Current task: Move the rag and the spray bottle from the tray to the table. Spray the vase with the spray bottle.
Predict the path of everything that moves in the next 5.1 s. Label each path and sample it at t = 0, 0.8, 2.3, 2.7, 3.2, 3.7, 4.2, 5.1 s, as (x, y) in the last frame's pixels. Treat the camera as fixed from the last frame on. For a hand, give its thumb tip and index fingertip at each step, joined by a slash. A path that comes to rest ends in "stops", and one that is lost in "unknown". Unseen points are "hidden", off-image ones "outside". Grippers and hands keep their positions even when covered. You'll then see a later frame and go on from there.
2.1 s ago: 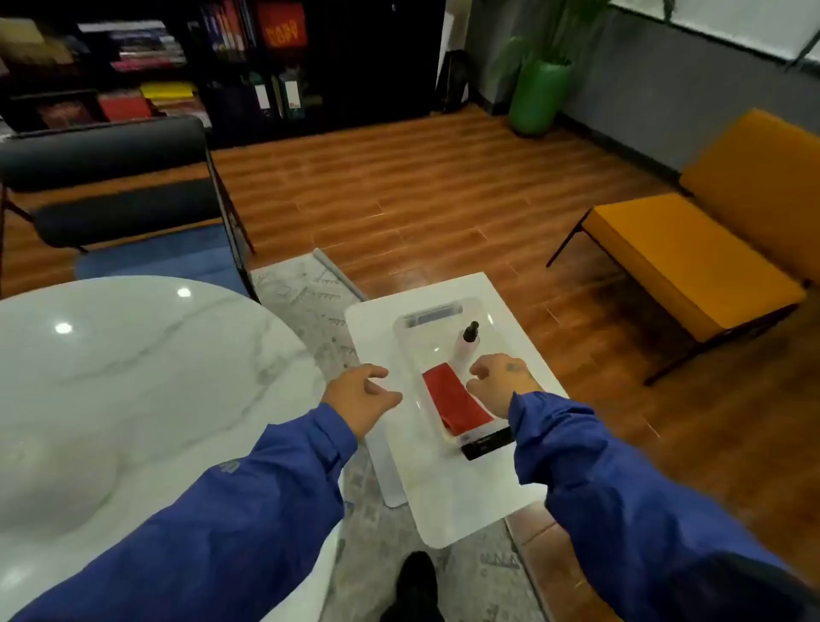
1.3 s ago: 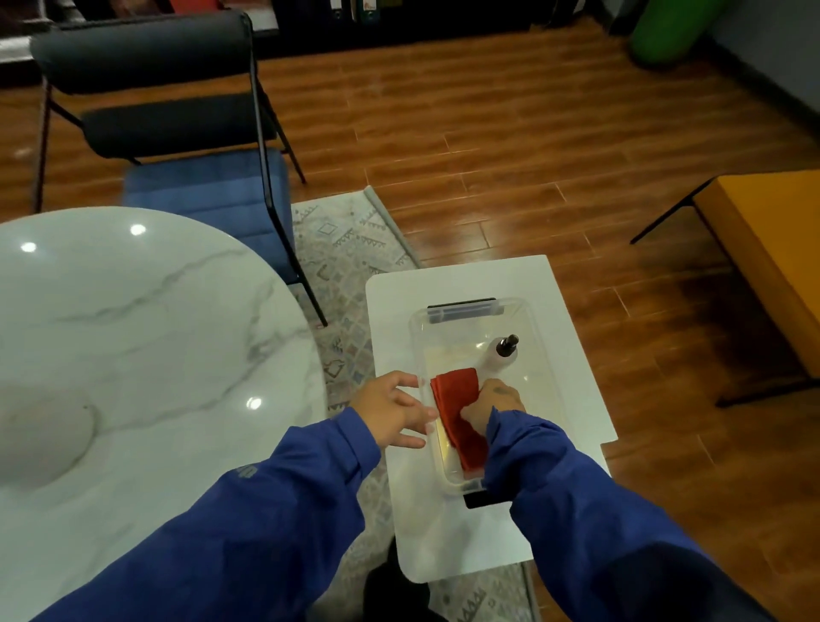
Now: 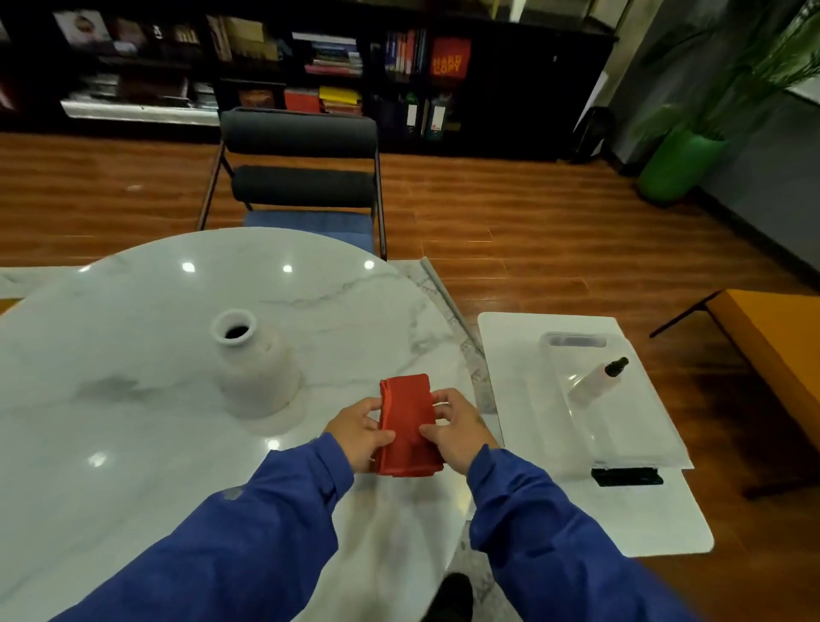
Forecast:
red rag: (407, 425) (403, 464) stops
clear spray bottle with black nozzle: (596, 382) (596, 382) (611, 351) (536, 303) (392, 360) (368, 400) (373, 408) (361, 401)
left hand: (394, 438)/(391, 407) (490, 399)/(484, 381) (565, 365)/(547, 337) (541, 353)/(521, 301) (379, 413)/(378, 369) (227, 368)/(226, 347) (237, 351)/(229, 282) (227, 344)/(234, 281)
right hand: (422, 427)/(425, 400) (535, 402)/(537, 380) (614, 346)/(620, 332) (556, 297)/(559, 271) (371, 358)/(417, 271) (343, 398)/(353, 322) (348, 412)/(351, 334) (340, 403)/(336, 334)

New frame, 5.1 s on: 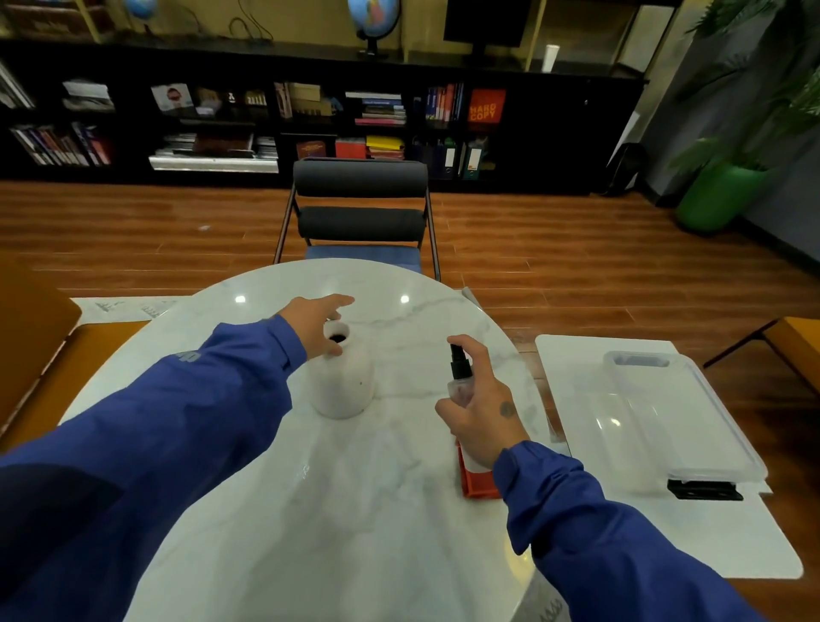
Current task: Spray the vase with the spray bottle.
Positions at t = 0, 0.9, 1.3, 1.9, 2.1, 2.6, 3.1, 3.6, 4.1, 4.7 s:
clear spray bottle with black nozzle: (463, 400) (459, 389) (459, 388) (464, 391) (459, 391) (462, 393) (455, 392) (452, 388) (448, 389) (315, 419)
left hand: (343, 351)/(346, 299) (346, 345)/(343, 303) (350, 349)/(358, 297) (358, 343)/(343, 301) (344, 355)/(353, 307) (359, 338)/(336, 296) (353, 343)/(340, 301) (349, 352)/(344, 308) (354, 348)/(337, 303) (291, 428)/(293, 405)
right hand: (447, 400)/(448, 339) (444, 392)/(447, 327) (446, 392)/(445, 327) (451, 396)/(450, 330) (444, 395)/(445, 328) (450, 395)/(447, 336) (440, 398)/(438, 334) (437, 395)/(436, 330) (433, 396)/(433, 329) (293, 431)/(301, 366)

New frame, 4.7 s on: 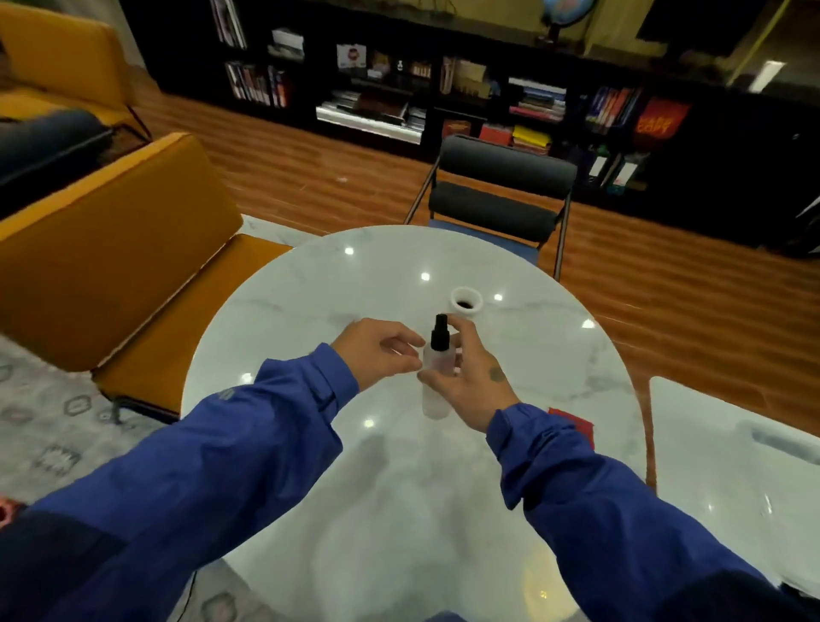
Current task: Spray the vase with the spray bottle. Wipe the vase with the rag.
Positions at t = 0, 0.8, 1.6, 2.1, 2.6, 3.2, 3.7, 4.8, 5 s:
red rag: (574, 427) (574, 427) (574, 427) (574, 427) (574, 442) (539, 375) (512, 339) (508, 333) (500, 353)
clear spray bottle with black nozzle: (438, 365) (318, 402) (317, 404) (316, 405) (316, 405) (316, 405) hidden hidden hidden
left hand: (417, 365)/(422, 347) (309, 417)/(303, 400) (439, 351)/(442, 331) (531, 446)/(531, 431) (532, 444)/(545, 433) (448, 346)/(447, 350) (464, 321)/(461, 290) (465, 322)/(459, 297) (464, 323)/(458, 297)
right hand: (418, 368)/(440, 315) (315, 421)/(309, 390) (464, 367)/(468, 336) (560, 452)/(574, 437) (548, 442)/(569, 426) (527, 367)/(527, 349) (492, 337)/(490, 307) (488, 331)/(487, 315) (479, 368)/(472, 353)

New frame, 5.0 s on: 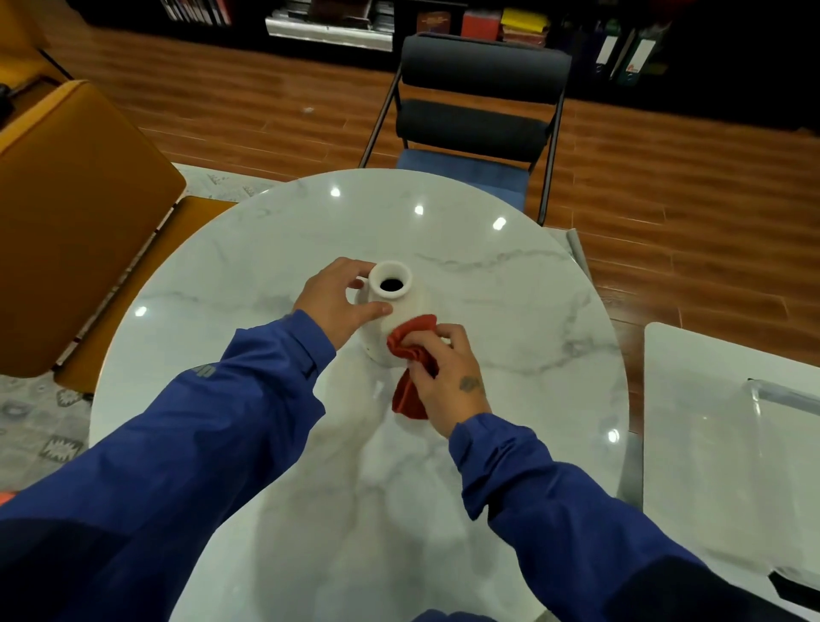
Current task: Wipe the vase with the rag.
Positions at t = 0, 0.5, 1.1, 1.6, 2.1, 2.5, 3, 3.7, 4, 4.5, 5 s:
red rag: (413, 363) (426, 352) (445, 338) (445, 345) (465, 332) (415, 314) (396, 286) (362, 326) (368, 261) (375, 257) (408, 304)
right hand: (414, 361)/(402, 345) (437, 323)/(432, 303) (458, 357)/(435, 329) (460, 376)/(437, 341) (466, 322)/(458, 297) (426, 317)/(418, 282) (423, 270)/(394, 250) (393, 281)/(389, 274) (427, 290)/(393, 260) (431, 283)/(399, 260) (452, 284)/(426, 258)

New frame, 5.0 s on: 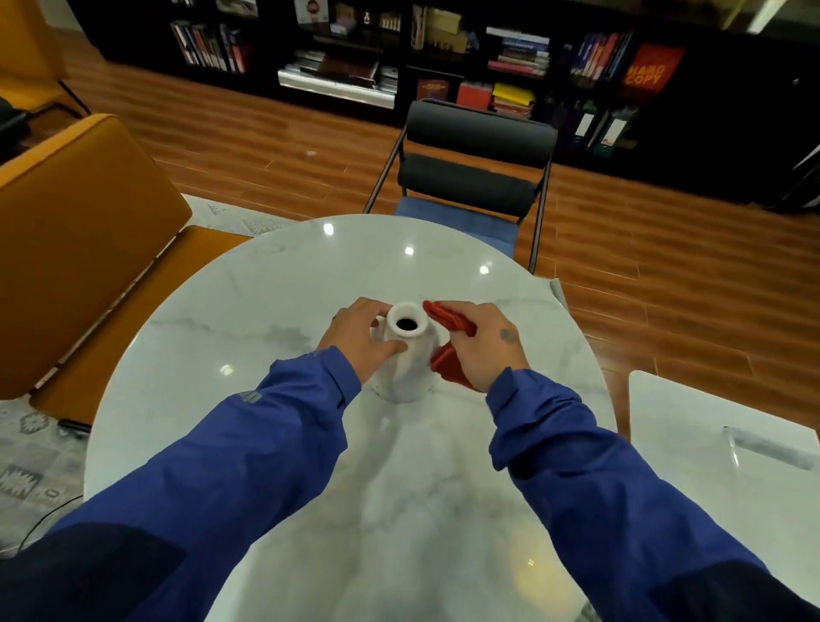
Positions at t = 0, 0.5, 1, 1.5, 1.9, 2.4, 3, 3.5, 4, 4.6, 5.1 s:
red rag: (448, 344) (437, 353) (431, 399) (446, 389) (447, 388) (441, 389) (428, 403) (417, 408) (412, 403) (418, 397) (422, 399)
left hand: (406, 345)/(397, 318) (404, 346)/(396, 318) (405, 345)/(397, 316) (406, 342)/(395, 319) (403, 343)/(390, 306) (417, 335)/(404, 295) (413, 340)/(394, 311) (416, 331)/(384, 309) (415, 331)/(378, 311) (415, 332)/(378, 308) (415, 332)/(376, 315)
right hand: (464, 326)/(441, 301) (446, 337)/(426, 310) (444, 369)/(437, 350) (452, 424)/(437, 386) (466, 417)/(445, 382) (456, 423)/(438, 385) (442, 438)/(420, 399) (435, 439)/(409, 400) (431, 383)/(432, 356) (435, 372)/(433, 342) (437, 376)/(435, 342)

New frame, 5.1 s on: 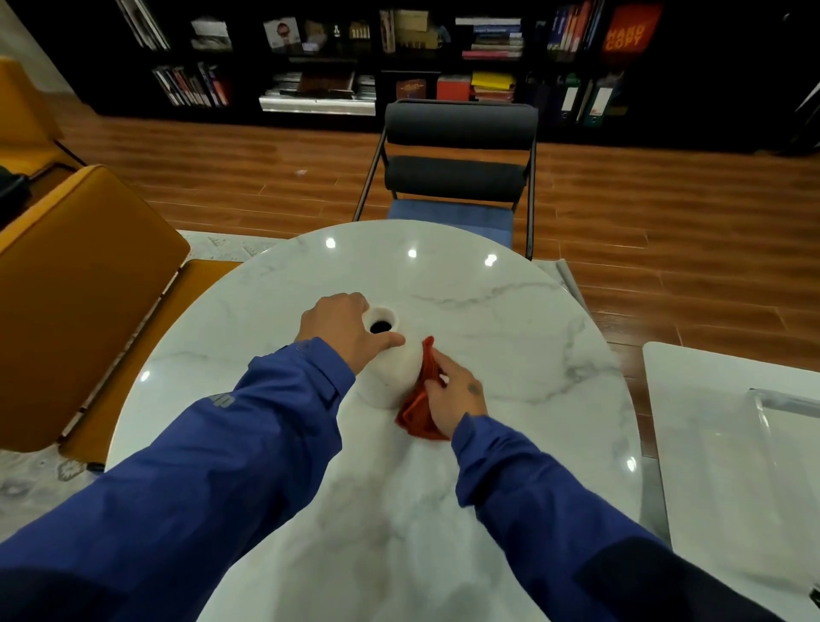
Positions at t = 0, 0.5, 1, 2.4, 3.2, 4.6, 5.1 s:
red rag: (422, 400) (419, 360) (415, 361) (353, 454) (370, 330) (381, 425) (368, 394)
left hand: (403, 333)/(362, 321) (403, 333)/(364, 320) (404, 333)/(364, 324) (341, 423)/(323, 413) (363, 337)/(357, 323) (352, 408)/(356, 401) (333, 366)/(339, 361)
right hand: (433, 375)/(428, 340) (435, 351)/(410, 323) (420, 340)/(409, 324) (402, 328)/(348, 315) (379, 355)/(349, 320) (378, 348)/(353, 311) (381, 349)/(355, 316)

